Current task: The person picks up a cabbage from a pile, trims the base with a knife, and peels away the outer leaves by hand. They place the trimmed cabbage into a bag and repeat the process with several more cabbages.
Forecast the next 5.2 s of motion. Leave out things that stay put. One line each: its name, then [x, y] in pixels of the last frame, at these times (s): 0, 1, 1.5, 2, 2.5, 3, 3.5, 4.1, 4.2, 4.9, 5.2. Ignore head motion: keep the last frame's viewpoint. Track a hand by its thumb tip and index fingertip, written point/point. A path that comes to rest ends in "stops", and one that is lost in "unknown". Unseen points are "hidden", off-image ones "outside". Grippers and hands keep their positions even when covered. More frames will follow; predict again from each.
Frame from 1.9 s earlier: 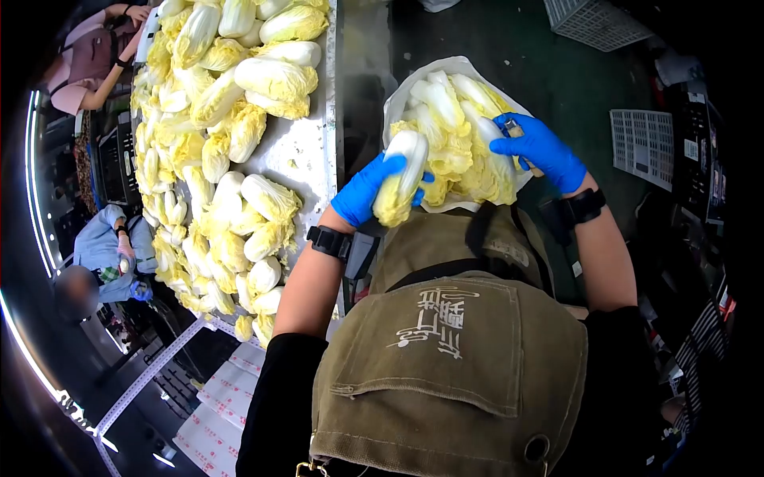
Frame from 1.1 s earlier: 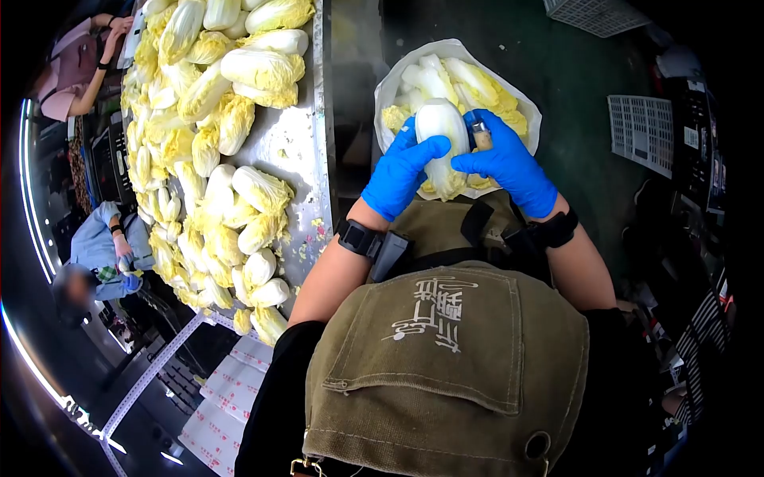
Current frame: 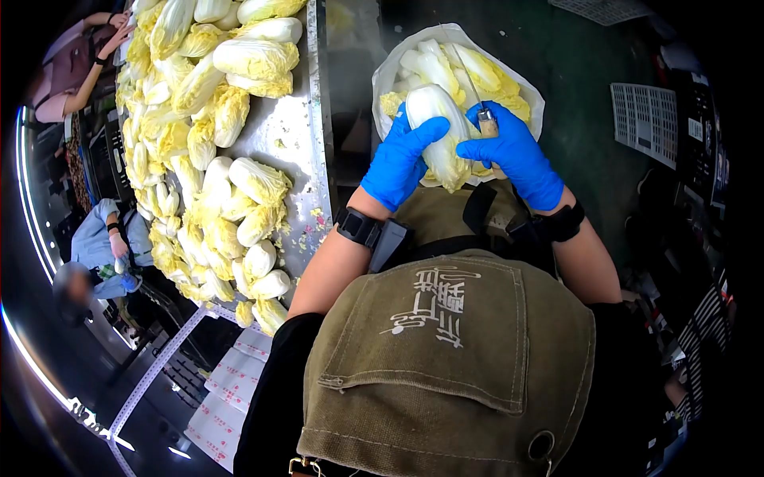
small napa cabbage: [439, 135] [441, 141] [423, 145] [424, 137] [385, 146] [388, 149] [359, 131] [405, 176] [405, 191] [410, 109] [424, 110]
knife with wooden handle: [480, 105] [497, 97] [470, 105] [459, 105] [502, 102] [407, 30] [456, 95] [452, 159] [471, 120] [454, 77] [480, 67]
left hand: [443, 124]/[440, 95] [415, 108]/[438, 100] [443, 142]/[434, 114] [410, 111]/[434, 93] [397, 138]/[411, 123] [393, 141]/[412, 125] [361, 145]/[389, 105] [402, 187]/[441, 154] [395, 210]/[447, 181] [386, 95]/[415, 75] [384, 98]/[406, 65]
right hand: [461, 149]/[466, 124] [463, 132]/[472, 112] [469, 150]/[466, 122] [438, 131]/[445, 105] [493, 127]/[490, 107] [404, 42]/[403, 32] [462, 122]/[458, 104] [484, 158]/[485, 146] [500, 141]/[501, 127] [430, 145]/[448, 96] [444, 132]/[450, 94]

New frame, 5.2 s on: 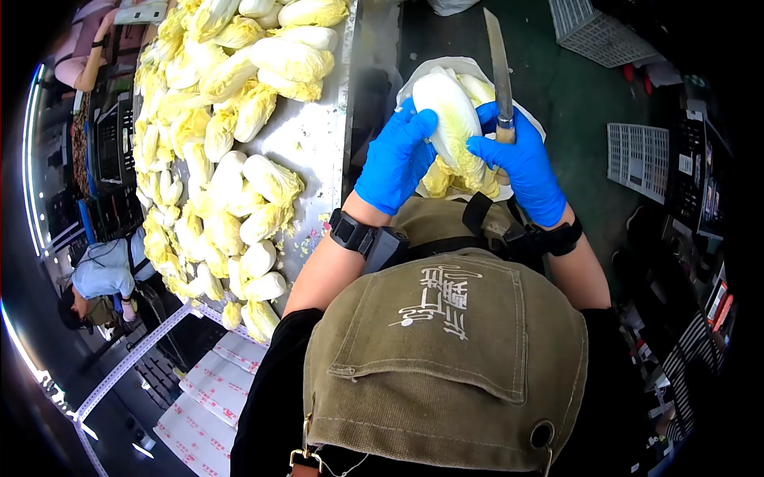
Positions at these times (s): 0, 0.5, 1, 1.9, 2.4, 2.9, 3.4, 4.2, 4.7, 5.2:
small napa cabbage: [454, 125] [442, 130] [448, 142] [441, 159] [449, 153] [443, 155] [277, 111] hidden hidden hidden
knife with wooden handle: [503, 95] [506, 102] [481, 144] [485, 154] [480, 162] [476, 164] [510, 129] [470, 107] [418, 91] [438, 80]
large napa cabbage: hidden hidden hidden hidden hidden hidden hidden [202, 23] [208, 13] [240, 70]
left hand: [426, 109]/[441, 86] [458, 144]/[445, 98] [468, 162]/[463, 121] [467, 172]/[455, 129] [475, 182]/[454, 127] [472, 184]/[456, 137] [234, 106]/[270, 72] [124, 104]/[127, 94] [227, 15]/[190, 2] [184, 68]/[243, 41]
right hand: [469, 145]/[475, 116] [481, 140]/[484, 120] [508, 162]/[510, 143] [514, 173]/[514, 153] [509, 174]/[510, 165] [503, 178]/[507, 167] [505, 151]/[512, 157] [469, 132]/[479, 133] [413, 110]/[421, 109] [424, 104]/[432, 100]

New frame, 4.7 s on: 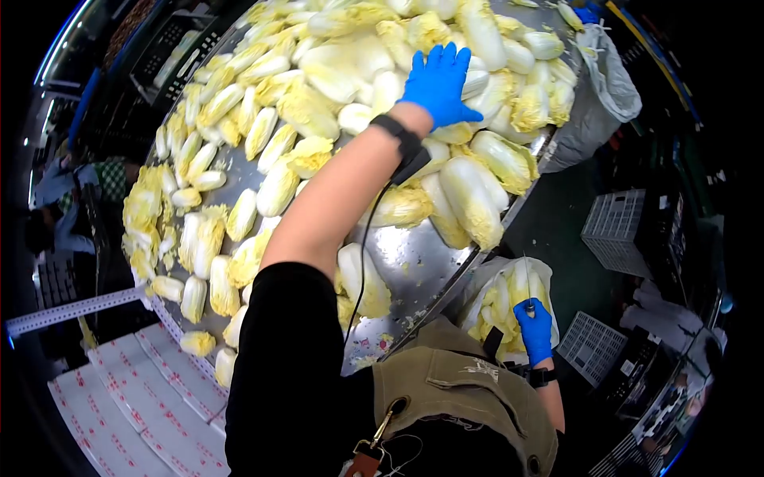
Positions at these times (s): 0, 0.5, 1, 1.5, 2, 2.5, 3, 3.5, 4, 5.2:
knife with wooden handle: [529, 298] [553, 311] [544, 372] [535, 388] [532, 384] [537, 368] [563, 349] [555, 337] [562, 343] [564, 340]
large napa cabbage: [460, 81] [489, 229] [524, 371] [521, 381] [519, 378] [518, 379] [529, 356] [525, 347] [530, 350] [533, 346]
left hand: [475, 110]/[466, 52] [491, 202]/[509, 202] [533, 390]/[548, 358] [528, 399]/[537, 366] [526, 395]/[532, 359] [520, 401]/[533, 366] [542, 343]/[537, 331] [538, 346]/[537, 329] [537, 348]/[539, 330] [540, 362]/[541, 328]
right hand: [518, 309]/[521, 310] [536, 322]/[539, 320] [551, 382]/[555, 379] [544, 399]/[549, 395] [544, 391]/[547, 388] [539, 379]/[541, 379] [547, 363]/[548, 346] [538, 346]/[540, 333] [548, 352]/[549, 337] [543, 353]/[550, 339]

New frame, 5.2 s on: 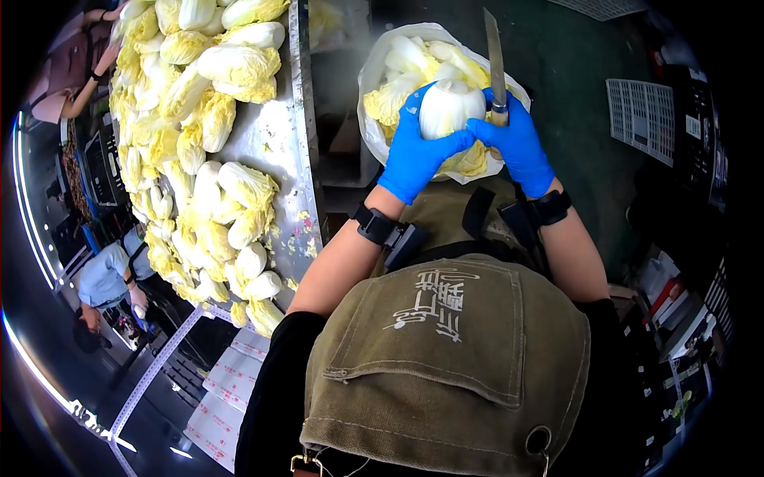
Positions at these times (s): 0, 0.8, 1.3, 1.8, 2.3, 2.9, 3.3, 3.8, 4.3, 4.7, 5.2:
knife with wooden handle: [498, 86] [448, 67] [510, 44] [424, 129] [450, 69] [439, 87] [447, 54] [428, 80] [406, 115] [426, 97] [424, 74]
large napa cabbage: [452, 123] [415, 113] [426, 138] [425, 176] [427, 177] [429, 162] [407, 167] [417, 154] [412, 165] [411, 162] [410, 171]
left hand: [468, 139]/[431, 91] [409, 107]/[425, 80] [410, 132]/[408, 105] [391, 184]/[409, 137] [400, 184]/[393, 147] [475, 185]/[394, 129] [397, 171]/[381, 133] [388, 165]/[384, 138] [426, 174]/[388, 139] [435, 163]/[387, 136] [376, 172]/[386, 144]
right hand: [470, 124]/[476, 98] [434, 107]/[438, 80] [490, 79]/[492, 75] [434, 169]/[423, 136] [457, 109]/[445, 89] [466, 173]/[432, 124] [455, 109]/[451, 95] [438, 129]/[430, 109] [438, 164]/[412, 134] [453, 145]/[433, 123] [441, 97]/[439, 91]

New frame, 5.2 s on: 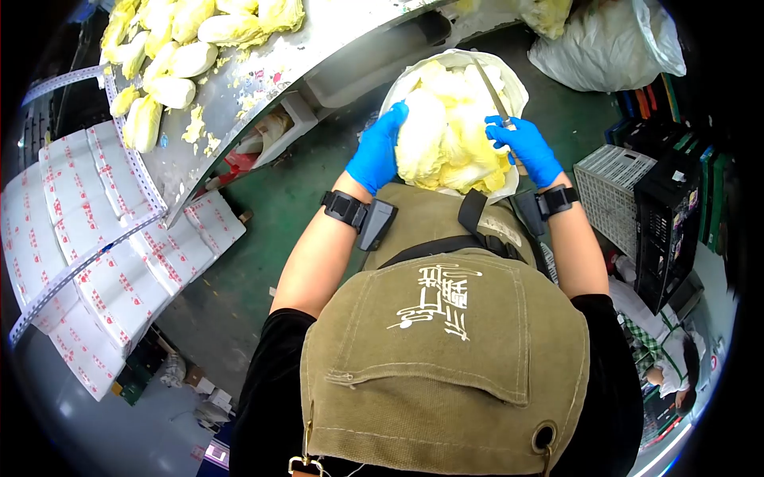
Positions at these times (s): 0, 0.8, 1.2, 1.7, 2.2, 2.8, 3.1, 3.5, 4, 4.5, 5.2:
knife with wooden handle: [499, 107] [472, 157] [490, 174] [532, 154] [518, 173] [528, 162] [546, 136] [551, 132] [561, 157] [554, 158] [543, 162]
large napa cabbage: [420, 137] [420, 179] [433, 182] [451, 161] [462, 127] [499, 134] [500, 131] [500, 128] [487, 129] [501, 143] [474, 111]
left hand: [405, 109]/[425, 104] [426, 165]/[441, 147] [444, 187]/[454, 163] [454, 187]/[474, 140] [481, 93]/[497, 118] [495, 126]/[509, 107] [496, 129]/[514, 106] [500, 124]/[517, 107] [495, 113]/[514, 107] [493, 167]/[534, 121] [484, 94]/[496, 88]
right hand: [490, 129]/[487, 124] [438, 178]/[450, 166] [463, 206]/[468, 179] [503, 169]/[508, 156] [504, 164]/[507, 165] [490, 145]/[530, 140] [499, 142]/[525, 134] [505, 143]/[528, 128] [511, 158]/[525, 146] [491, 172]/[527, 147] [494, 171]/[507, 150]

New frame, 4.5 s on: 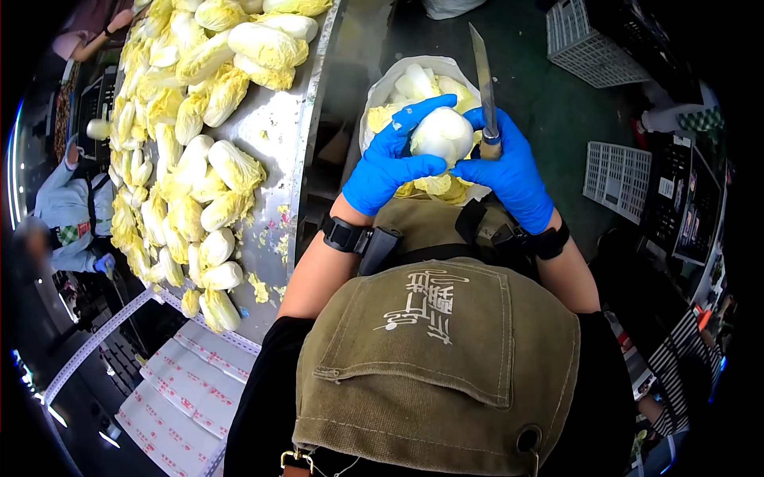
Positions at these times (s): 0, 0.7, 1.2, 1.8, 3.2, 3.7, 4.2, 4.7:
knife with wooden handle: [487, 107] [492, 112] [471, 105] [456, 112] [462, 110] [473, 125] [485, 126] [482, 125]
large napa cabbage: [441, 143] [409, 135] [402, 146] [425, 140] [398, 150] [414, 154] [463, 147] [420, 171]
left hand: [448, 170]/[444, 101] [396, 122]/[408, 99] [368, 122]/[409, 106] [428, 141]/[420, 102] [370, 125]/[416, 123] [403, 152]/[427, 122] [472, 154]/[457, 109] [436, 180]/[429, 148]
right hand: [456, 169]/[463, 122] [464, 160]/[462, 131] [451, 149]/[454, 133] [441, 159]/[451, 123] [458, 141]/[459, 126] [472, 156]/[479, 142] [478, 179]/[483, 126] [489, 174]/[480, 150]

